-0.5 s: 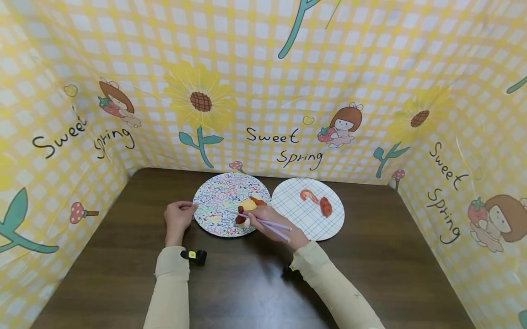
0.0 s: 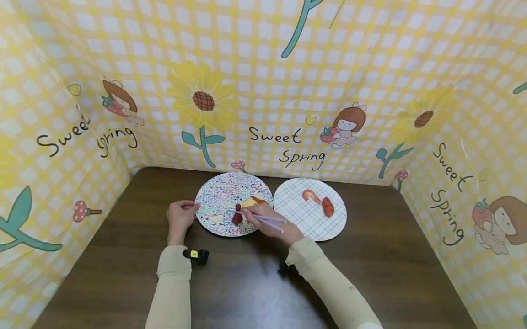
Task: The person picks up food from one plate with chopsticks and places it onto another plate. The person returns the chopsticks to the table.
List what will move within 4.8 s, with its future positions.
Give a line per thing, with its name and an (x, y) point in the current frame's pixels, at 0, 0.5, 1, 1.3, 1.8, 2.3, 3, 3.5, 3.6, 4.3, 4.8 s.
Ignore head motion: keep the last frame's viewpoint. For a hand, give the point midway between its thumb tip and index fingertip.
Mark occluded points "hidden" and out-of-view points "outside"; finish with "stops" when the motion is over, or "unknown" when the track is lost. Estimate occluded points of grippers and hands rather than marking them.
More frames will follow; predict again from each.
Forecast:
purple chopsticks: (259, 218) (256, 220) (255, 220) (258, 219) (275, 222) (299, 223) (325, 223) (343, 211) (343, 209) (343, 200) (333, 208)
right hand: (238, 216) (231, 212) (231, 213) (234, 215) (247, 215) (272, 217) (300, 215) (314, 204) (315, 204) (315, 199) (309, 204)

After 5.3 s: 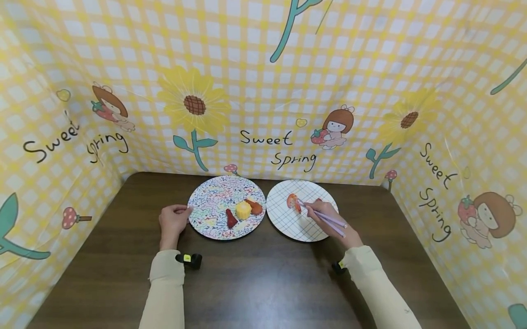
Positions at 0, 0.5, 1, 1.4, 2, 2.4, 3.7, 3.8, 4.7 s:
purple chopsticks: (319, 215) (314, 222) (310, 227) (310, 228) (301, 225) (302, 227) (298, 221) (296, 219) (281, 203)
toy shrimp: (293, 202) (285, 207) (279, 212) (278, 215) (277, 214) (281, 214) (275, 207) (273, 206) (257, 195)
right hand: (298, 212) (290, 218) (285, 222) (283, 224) (276, 219) (279, 219) (275, 214) (273, 213) (259, 199)

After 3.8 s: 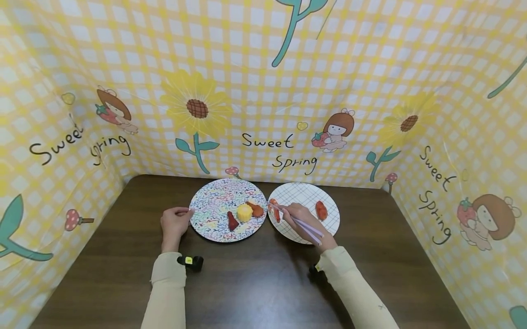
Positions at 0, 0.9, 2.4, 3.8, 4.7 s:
purple chopsticks: (297, 221) (282, 205) (261, 192) (293, 200) (334, 215)
toy shrimp: (274, 208) (259, 197) (240, 196) stops
right hand: (274, 215) (260, 201) (240, 195) (270, 200) (309, 210)

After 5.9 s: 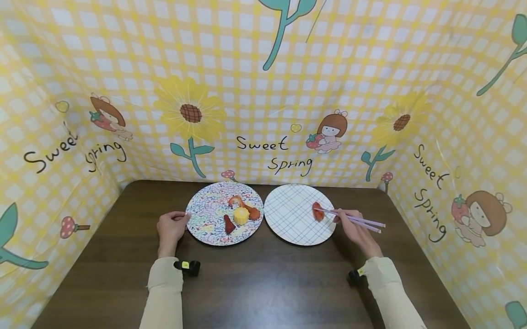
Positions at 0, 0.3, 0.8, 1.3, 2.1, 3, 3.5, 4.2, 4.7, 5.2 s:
purple chopsticks: (351, 218) (350, 215) (338, 221) (338, 220) (331, 220) (333, 219) (326, 221) (327, 226) stops
orange-brown toy chicken wing: (317, 211) (318, 211) (315, 210) (313, 212) (310, 211) (312, 211) (308, 212) (311, 208) (310, 207) (306, 206)
right hand: (325, 214) (324, 211) (314, 218) (316, 217) (304, 215) (311, 217) (305, 218) (308, 217) (304, 213) (300, 213)

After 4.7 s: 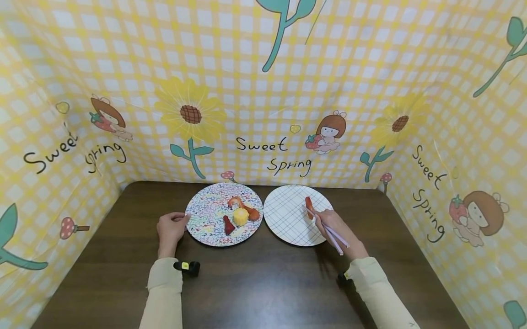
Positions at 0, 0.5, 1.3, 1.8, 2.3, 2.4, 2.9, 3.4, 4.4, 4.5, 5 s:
purple chopsticks: (327, 228) (323, 229) (311, 227) (301, 221) (304, 216) (306, 217) (297, 225) (294, 228) stops
orange-brown toy chicken wing: (310, 207) (305, 207) (292, 205) (277, 217) (277, 217) (277, 217) (279, 217) (277, 216) (277, 215) (277, 213) (276, 209)
right hand: (304, 214) (299, 214) (290, 215) (280, 210) (283, 215) (283, 217) (281, 224) (274, 224) (275, 223) (276, 224) (273, 220)

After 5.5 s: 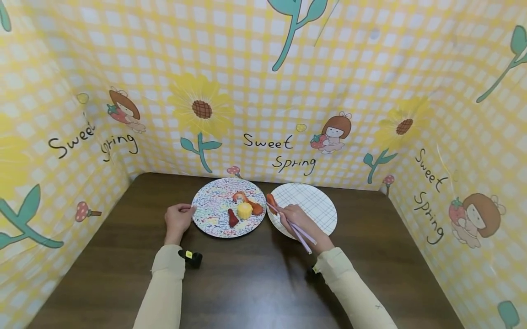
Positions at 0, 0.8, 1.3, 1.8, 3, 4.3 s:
purple chopsticks: (292, 226) (272, 215) (256, 208) (248, 208) (333, 179) (348, 210)
orange-brown toy chicken wing: (272, 203) (255, 199) (240, 199) (231, 206) stops
right hand: (268, 211) (253, 208) (240, 207) (232, 206) (306, 179) (343, 219)

